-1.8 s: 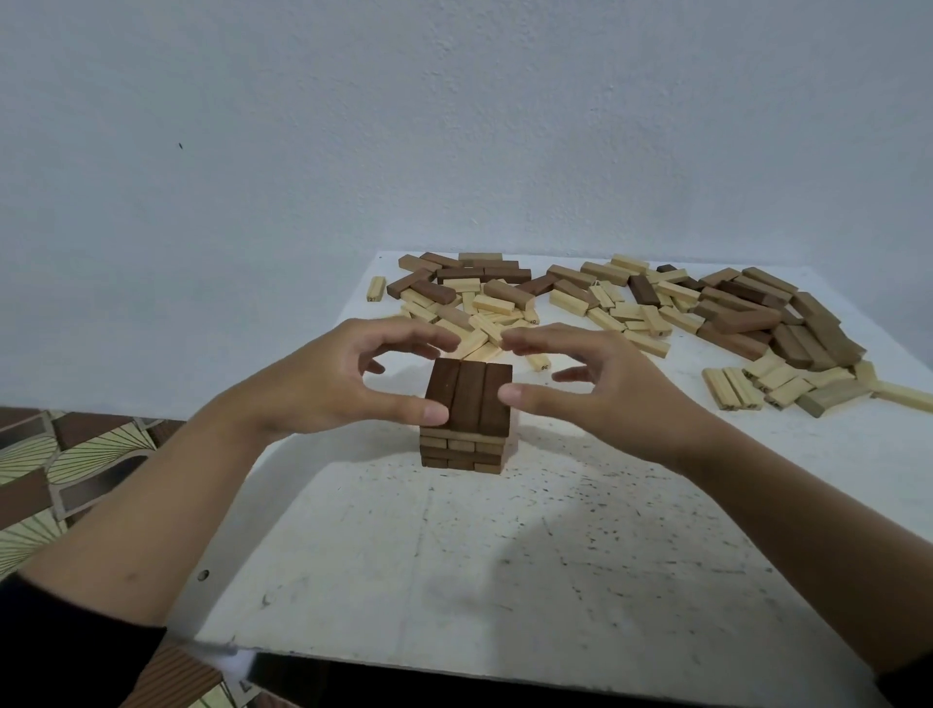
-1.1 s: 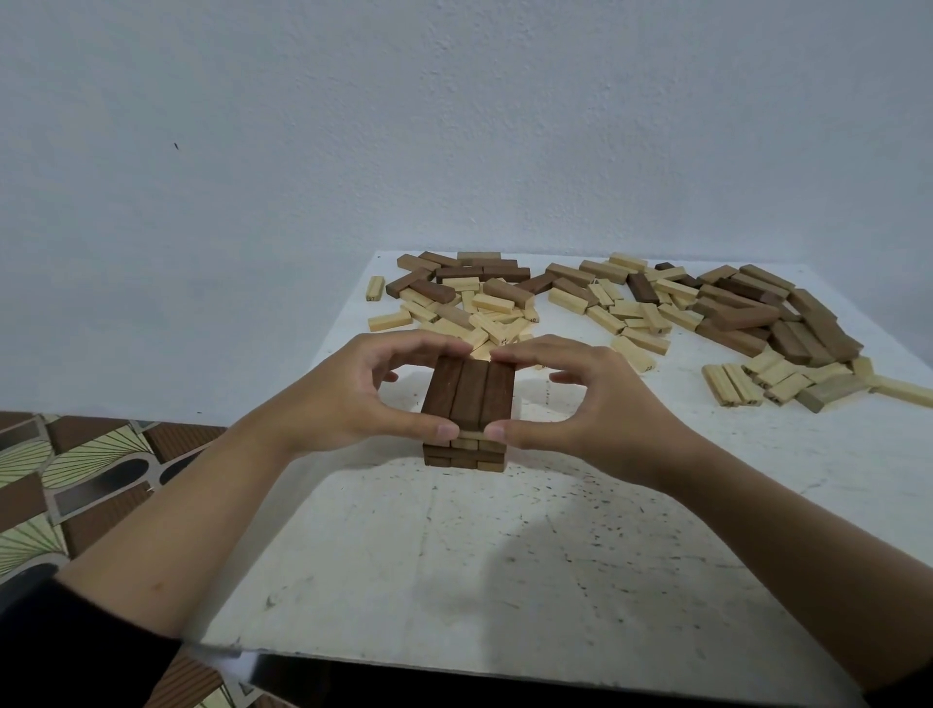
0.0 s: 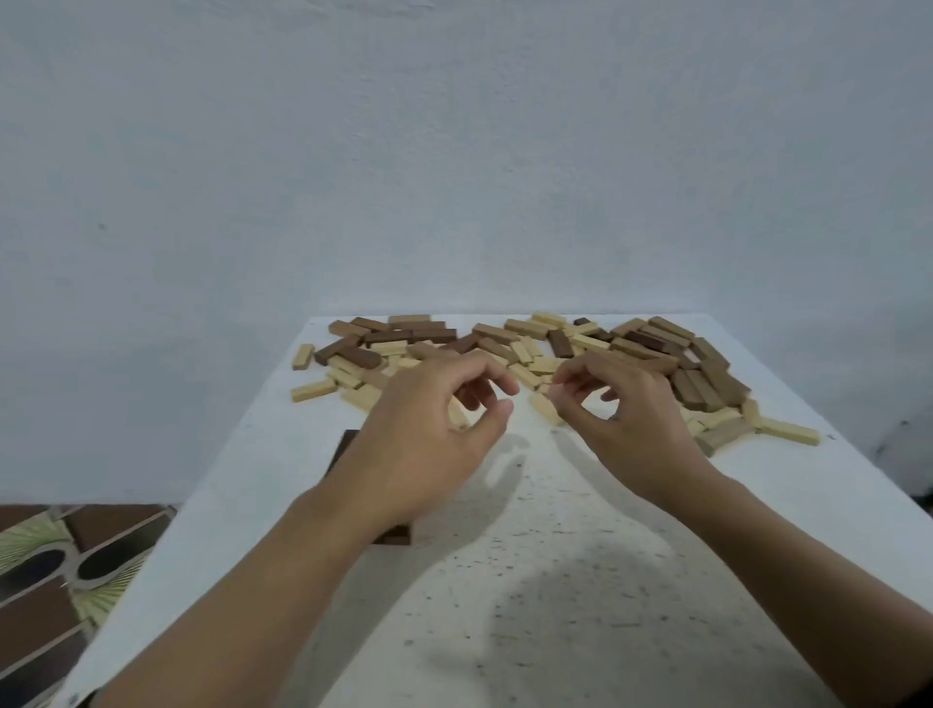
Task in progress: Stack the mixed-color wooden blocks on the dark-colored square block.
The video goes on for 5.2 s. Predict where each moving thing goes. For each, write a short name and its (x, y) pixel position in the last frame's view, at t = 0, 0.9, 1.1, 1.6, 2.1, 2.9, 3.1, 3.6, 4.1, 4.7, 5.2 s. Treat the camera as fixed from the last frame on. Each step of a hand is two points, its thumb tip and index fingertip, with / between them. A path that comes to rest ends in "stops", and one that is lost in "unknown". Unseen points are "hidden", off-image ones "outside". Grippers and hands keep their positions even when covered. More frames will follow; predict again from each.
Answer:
medium-brown wooden block: (643, 390) (643, 390) (643, 390) (643, 390) (648, 391) (566, 467) (558, 487) (566, 482) (564, 479) (552, 476) (552, 489)
reddish-brown wooden block: (656, 365) (656, 365) (656, 365) (660, 369) (651, 369) (610, 451) (603, 477) (593, 490) (589, 485) (578, 482) (576, 485)
dark brown wooden block: hidden hidden hidden hidden hidden (665, 382) (665, 382) (665, 382) (647, 381) (636, 385) (608, 465)
left hand: (513, 396)/(523, 393) (598, 396)/(590, 403) (598, 371)/(590, 381) (633, 381)/(631, 375) (641, 385)/(621, 379) (587, 455)/(578, 451) (596, 498)/(561, 487) (594, 494)/(585, 459) (590, 492)/(585, 459) (576, 487)/(575, 448) (578, 491)/(573, 454)
right hand: (553, 393)/(554, 392) (647, 394)/(645, 402) (651, 398)/(652, 414) (675, 374)/(659, 359) (667, 372)/(651, 351) (604, 451)/(592, 432) (590, 480)/(580, 456) (607, 443)/(591, 437) (647, 384)/(645, 386) (636, 386)/(629, 378) (595, 459)/(578, 449)

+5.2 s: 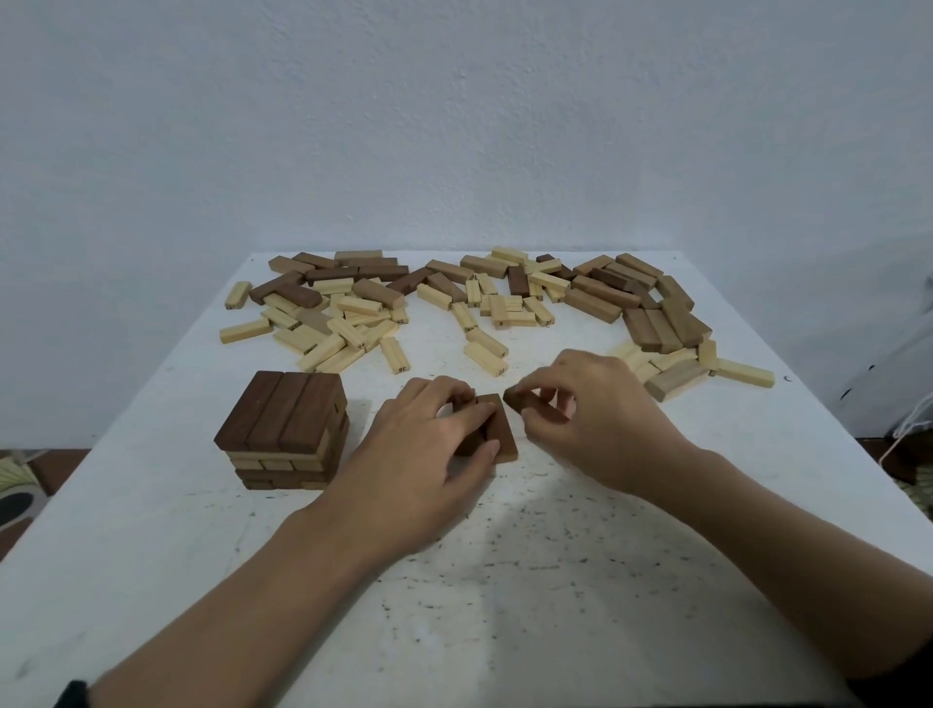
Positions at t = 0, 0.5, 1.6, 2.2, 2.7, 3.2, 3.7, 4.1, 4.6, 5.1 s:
medium-brown wooden block: (469, 432) (466, 436) (487, 455) (496, 457) (503, 454) stops
dark brown wooden block: (531, 406) (517, 428) (522, 425) (523, 423) (509, 411) (497, 411) stops
left hand: (497, 433)/(500, 395) (500, 455)/(502, 391) (532, 504)/(490, 425) (490, 463)/(500, 395) (513, 459)/(497, 398) (514, 459)/(495, 393) (515, 458)/(497, 383) (513, 454)/(501, 381) (513, 457)/(493, 393) (518, 454)/(497, 393)
right hand: (522, 400)/(508, 390) (513, 443)/(501, 398) (520, 416)/(504, 403) (512, 471)/(500, 412) (541, 454)/(537, 390) (532, 456)/(525, 393) (529, 459)/(518, 392) (529, 458)/(521, 390) (526, 462)/(519, 390) (506, 459)/(512, 369)

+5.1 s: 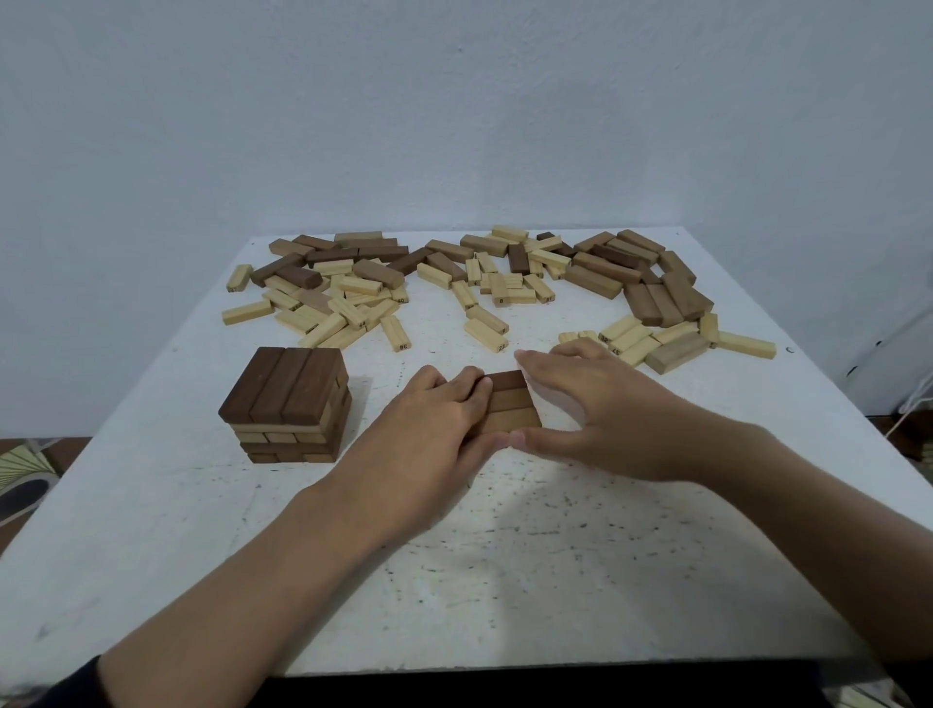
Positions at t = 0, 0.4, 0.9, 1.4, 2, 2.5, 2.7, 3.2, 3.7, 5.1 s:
medium-brown wooden block: (504, 422) (502, 422) (500, 425) (501, 426) (510, 389) (359, 351) (306, 360) (267, 383) (270, 388) (268, 394)
reddish-brown wooden block: (506, 400) (503, 401) (497, 402) (498, 403) (510, 361) (363, 322) (314, 333) (278, 357) (281, 363) (280, 365)
dark brown wooden block: (500, 381) (499, 382) (497, 382) (498, 383) (511, 334) (371, 296) (323, 310) (288, 338) stops
left hand: (519, 423)/(498, 367) (515, 432)/(499, 381) (505, 437)/(480, 421) (511, 438)/(489, 404) (521, 396)/(507, 299) (350, 372)/(388, 278) (280, 378)/(329, 297) (242, 396)/(291, 320) (244, 401)/(289, 318) (224, 335)/(262, 310)
right hand: (507, 428)/(513, 343) (507, 437)/(501, 367) (512, 438)/(501, 368) (515, 438)/(503, 371) (533, 405)/(515, 320) (381, 375)/(390, 282) (315, 380)/(343, 288) (270, 401)/(301, 334) (272, 410)/(298, 346) (307, 342)/(329, 325)

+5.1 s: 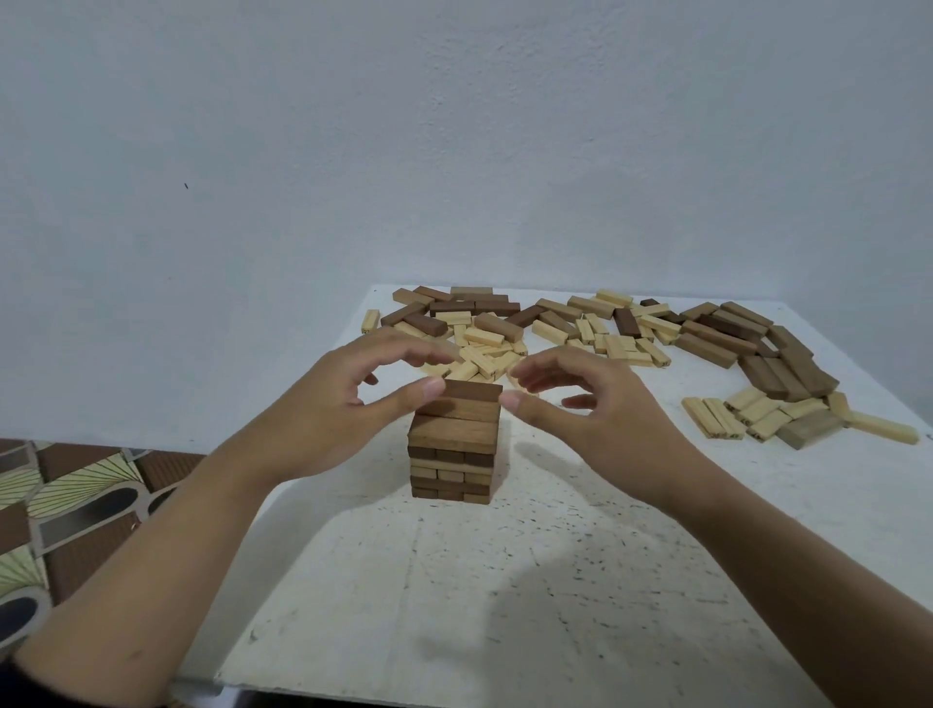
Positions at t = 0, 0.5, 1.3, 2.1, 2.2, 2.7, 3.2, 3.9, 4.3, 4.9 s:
dark red-brown wooden block: (625, 323) (625, 323) (625, 323) (634, 329) (636, 330) (642, 313) (627, 419) (580, 481) stops
tan-brown wooden block: (706, 349) (706, 349) (706, 346) (704, 350) (704, 351) (694, 341) (662, 404) (610, 487) stops
left hand: (437, 379)/(458, 358) (577, 348)/(583, 350) (657, 335)/(650, 321) (650, 325)/(640, 332) (649, 323)/(639, 342) (641, 309)/(645, 311) (643, 410)/(647, 400) (611, 509)/(608, 473) (624, 507)/(611, 475) (546, 352)/(543, 362)
right hand: (508, 391)/(509, 376) (611, 354)/(616, 367) (720, 344)/(715, 339) (704, 346)/(701, 339) (705, 348)/(705, 343) (691, 336)/(688, 325) (660, 397)/(648, 389) (603, 459)/(593, 450) (601, 453)/(587, 440) (580, 359)/(587, 368)

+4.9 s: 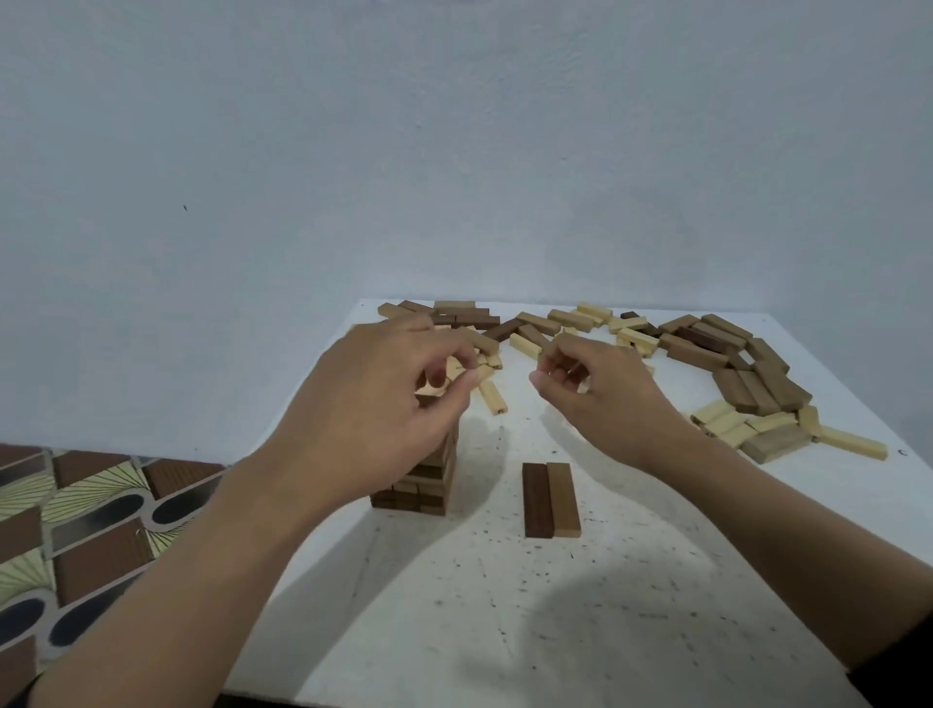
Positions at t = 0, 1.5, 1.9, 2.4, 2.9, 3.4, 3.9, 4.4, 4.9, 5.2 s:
dark red-brown wooden block: (536, 499) (536, 499) (536, 499) (536, 499) (536, 500) (536, 501) (548, 514) (548, 513) stops
tan-brown wooden block: (563, 499) (563, 499) (563, 499) (563, 499) (568, 498) (562, 496) (573, 514) (576, 512) stops
brown wooden block: (480, 343) (527, 325) (571, 393) (582, 450) (599, 501) (596, 498) (604, 518) (608, 516) (612, 519) (616, 517)
dark brown wooden block: hidden (477, 326) (498, 392) stops
left hand: (478, 367)/(479, 377) (488, 335)/(481, 329) (517, 396)/(514, 387) (559, 384)/(561, 374) (591, 534)/(588, 464) (579, 525)/(582, 460) (596, 563)/(577, 462) (599, 568)/(575, 470) (604, 572)/(578, 475) (609, 576)/(582, 472)
right hand: (534, 373)/(541, 382) (522, 315)/(522, 317) (571, 387)/(562, 374) (570, 437)/(572, 429) (587, 473)/(586, 469) (595, 532)/(578, 447) (597, 561)/(570, 469) (595, 561)/(575, 481) (596, 565)/(577, 488) (597, 567)/(580, 480)

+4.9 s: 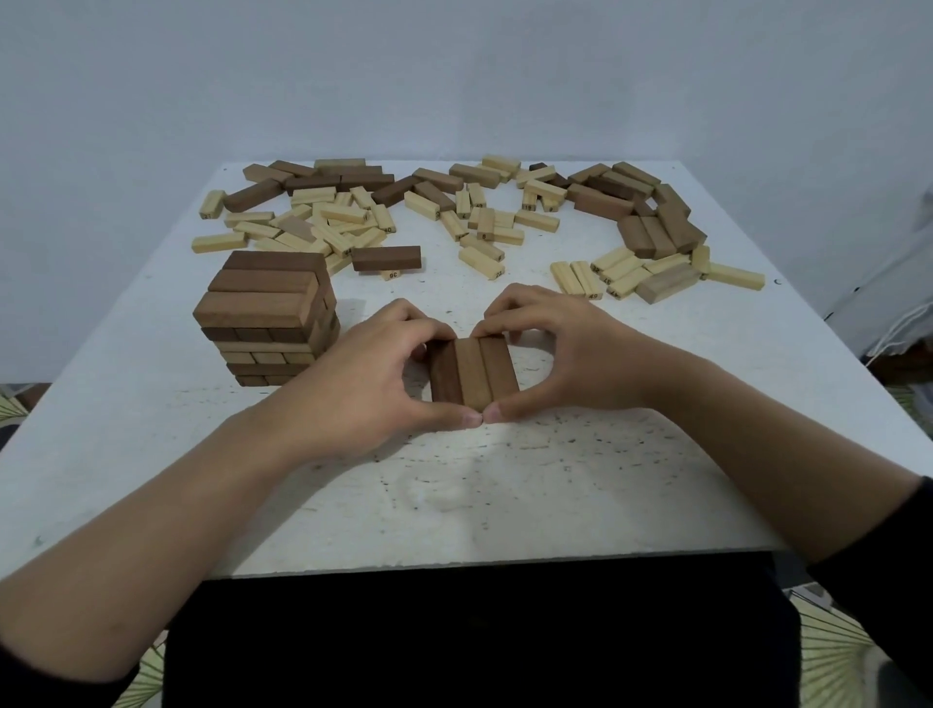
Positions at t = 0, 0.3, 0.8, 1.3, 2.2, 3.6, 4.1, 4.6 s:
dark red-brown wooden block: (445, 374) (445, 369) (434, 295) (251, 228) (234, 274) stops
tan-brown wooden block: (472, 372) (474, 367) (468, 294) (291, 227) (270, 273) stops
brown wooden block: (500, 369) (503, 366) (501, 293) (321, 222) (295, 269) (298, 275) stops
left hand: (488, 418)/(469, 332) (492, 421)/(471, 327) (486, 362)/(460, 263) (267, 274)/(288, 187) (231, 313)/(253, 238) (245, 328)/(263, 226) (210, 239)/(238, 200) (195, 142)/(209, 162)
right hand: (484, 414)/(469, 345) (484, 416)/(470, 336) (474, 349)/(467, 252) (280, 275)/(289, 189) (238, 314)/(276, 258) (272, 320)/(275, 227) (288, 251)/(298, 212) (341, 161)/(345, 171)

